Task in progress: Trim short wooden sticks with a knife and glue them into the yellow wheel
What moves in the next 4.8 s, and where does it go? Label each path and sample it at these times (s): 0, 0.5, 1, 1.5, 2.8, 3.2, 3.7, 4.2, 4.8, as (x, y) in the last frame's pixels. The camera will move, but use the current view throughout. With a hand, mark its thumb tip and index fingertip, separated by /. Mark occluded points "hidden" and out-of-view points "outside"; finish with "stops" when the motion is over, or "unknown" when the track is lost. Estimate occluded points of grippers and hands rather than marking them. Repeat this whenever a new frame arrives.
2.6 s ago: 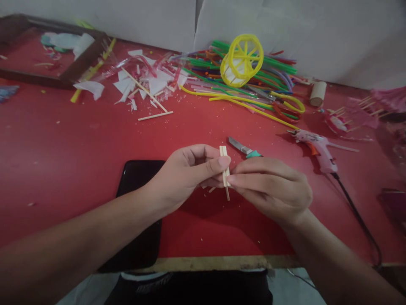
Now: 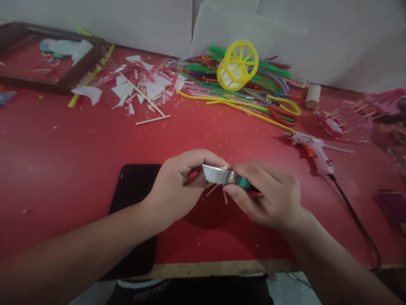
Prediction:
utility knife with black and teal handle: (241, 180) (242, 181) (242, 181) (245, 185) (274, 150) (257, 153) (278, 147) stops
short wooden stick: hidden hidden hidden hidden (227, 181) (203, 143) hidden hidden hidden
short wooden stick: hidden hidden hidden (227, 165) (227, 165) (227, 165) (230, 164) (247, 145) (206, 127)
left hand: (220, 175)/(227, 172) (216, 175)/(227, 174) (213, 176)/(226, 173) (214, 176)/(226, 181) (218, 171)/(223, 181) (205, 144)/(205, 147) (202, 162)/(205, 158) (187, 156)/(188, 161) (199, 141)/(206, 136)
right hand: (227, 186)/(229, 178) (228, 187)/(231, 179) (227, 188)/(229, 181) (230, 190)/(231, 181) (254, 147)/(252, 151) (242, 151)/(247, 149) (234, 169)/(234, 169) (247, 162)/(245, 163) (211, 154)/(208, 152)

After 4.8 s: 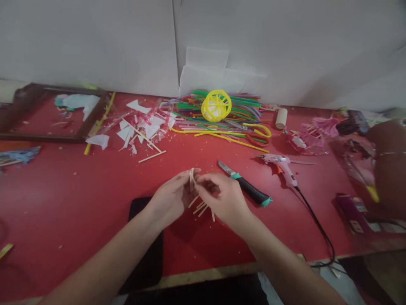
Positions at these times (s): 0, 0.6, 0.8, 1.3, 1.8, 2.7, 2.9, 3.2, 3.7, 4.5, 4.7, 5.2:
utility knife with black and teal handle: (246, 185) (246, 185) (246, 185) (246, 185) (246, 185) (246, 185) (246, 185) (246, 185) (246, 185) (265, 189) (273, 198) (273, 198)
bunch of short wooden sticks: (200, 208) (175, 180) (174, 180) (178, 178) (164, 178) (172, 181) (172, 183) (180, 182) (182, 184) (179, 188) (177, 188) (175, 189)
left hand: (191, 175)/(196, 172) (169, 166)/(178, 166) (164, 164)/(174, 165) (168, 165)/(179, 162) (156, 167)/(162, 165) (160, 166)/(166, 166) (161, 166)/(167, 168) (168, 167)/(181, 166) (174, 170)/(182, 169) (178, 171)/(183, 175) (175, 171)/(180, 175) (172, 171)/(176, 175)
right hand: (200, 187)/(198, 185) (197, 202)/(198, 205) (199, 202)/(199, 205) (187, 176)/(187, 176) (190, 191)/(187, 189) (190, 189)/(190, 190) (198, 200)/(200, 203) (187, 179)/(190, 180) (213, 206)/(215, 208) (266, 192)/(266, 184) (258, 203)/(265, 187) (199, 161)/(208, 148)

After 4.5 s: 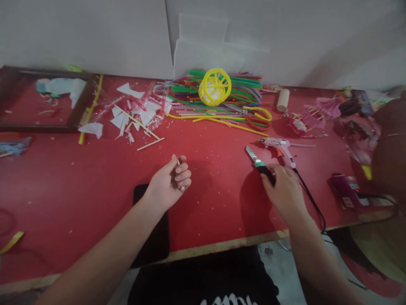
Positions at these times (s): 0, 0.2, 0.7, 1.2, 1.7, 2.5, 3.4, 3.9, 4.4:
utility knife with black and teal handle: (265, 170) (274, 177) stops
bunch of short wooden sticks: (180, 174) (177, 174) (175, 175) (162, 176) (151, 169) (139, 167) stops
left hand: (177, 158)/(182, 161) (174, 158)/(179, 161) (170, 158)/(175, 161) (157, 161)/(158, 161) (142, 154)/(144, 155) (128, 152)/(127, 152) (130, 155)/(128, 152) (131, 156)/(130, 154) (128, 158)/(126, 156)
right hand: (264, 174)/(265, 167) (256, 185)/(264, 170) (198, 147)/(206, 134) (218, 215)/(242, 184) (185, 139)/(185, 139) (194, 152)/(196, 124) (181, 138)/(202, 123) (172, 160)/(170, 174) (178, 116)/(167, 119)

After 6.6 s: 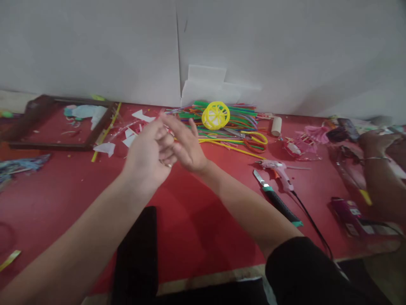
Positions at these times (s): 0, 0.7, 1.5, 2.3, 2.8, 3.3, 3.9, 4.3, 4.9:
pink hot glue gun: (280, 171) (280, 171) (280, 171) (288, 165) (293, 158) (276, 175) (254, 197) stops
yellow spoked wheel: (216, 115) (214, 117) (205, 180) (205, 180) (205, 181) (201, 186) stops
bunch of short wooden sticks: (166, 151) (173, 176) hidden (185, 167) (175, 171) (175, 171) hidden hidden hidden
left hand: (161, 121)/(153, 134) (173, 159)/(172, 164) (185, 170)/(188, 168) (181, 170)/(185, 164) (206, 205)/(193, 164) (197, 200)/(188, 167) (198, 196)/(195, 171) stops
right hand: (164, 139)/(155, 121) (219, 109)/(216, 110) (284, 165)/(295, 172) (281, 175)/(282, 169) (273, 162)/(278, 160) unknown

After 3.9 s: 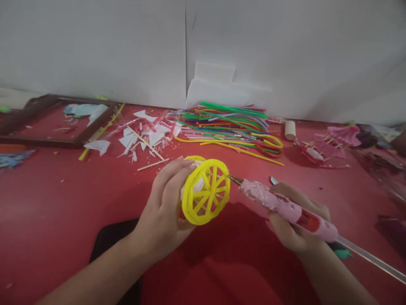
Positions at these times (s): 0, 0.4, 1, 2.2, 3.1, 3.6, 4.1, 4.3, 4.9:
pink hot glue gun: (285, 209) (284, 209) (286, 209) (289, 210) (289, 194) (289, 195) (288, 195) (288, 195) (289, 199)

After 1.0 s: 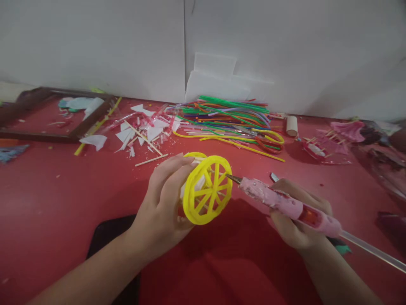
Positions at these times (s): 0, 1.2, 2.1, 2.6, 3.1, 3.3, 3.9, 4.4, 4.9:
pink hot glue gun: (288, 206) (292, 207) (291, 190) (291, 191) (291, 191) (290, 191) (292, 195) (300, 199) (290, 198)

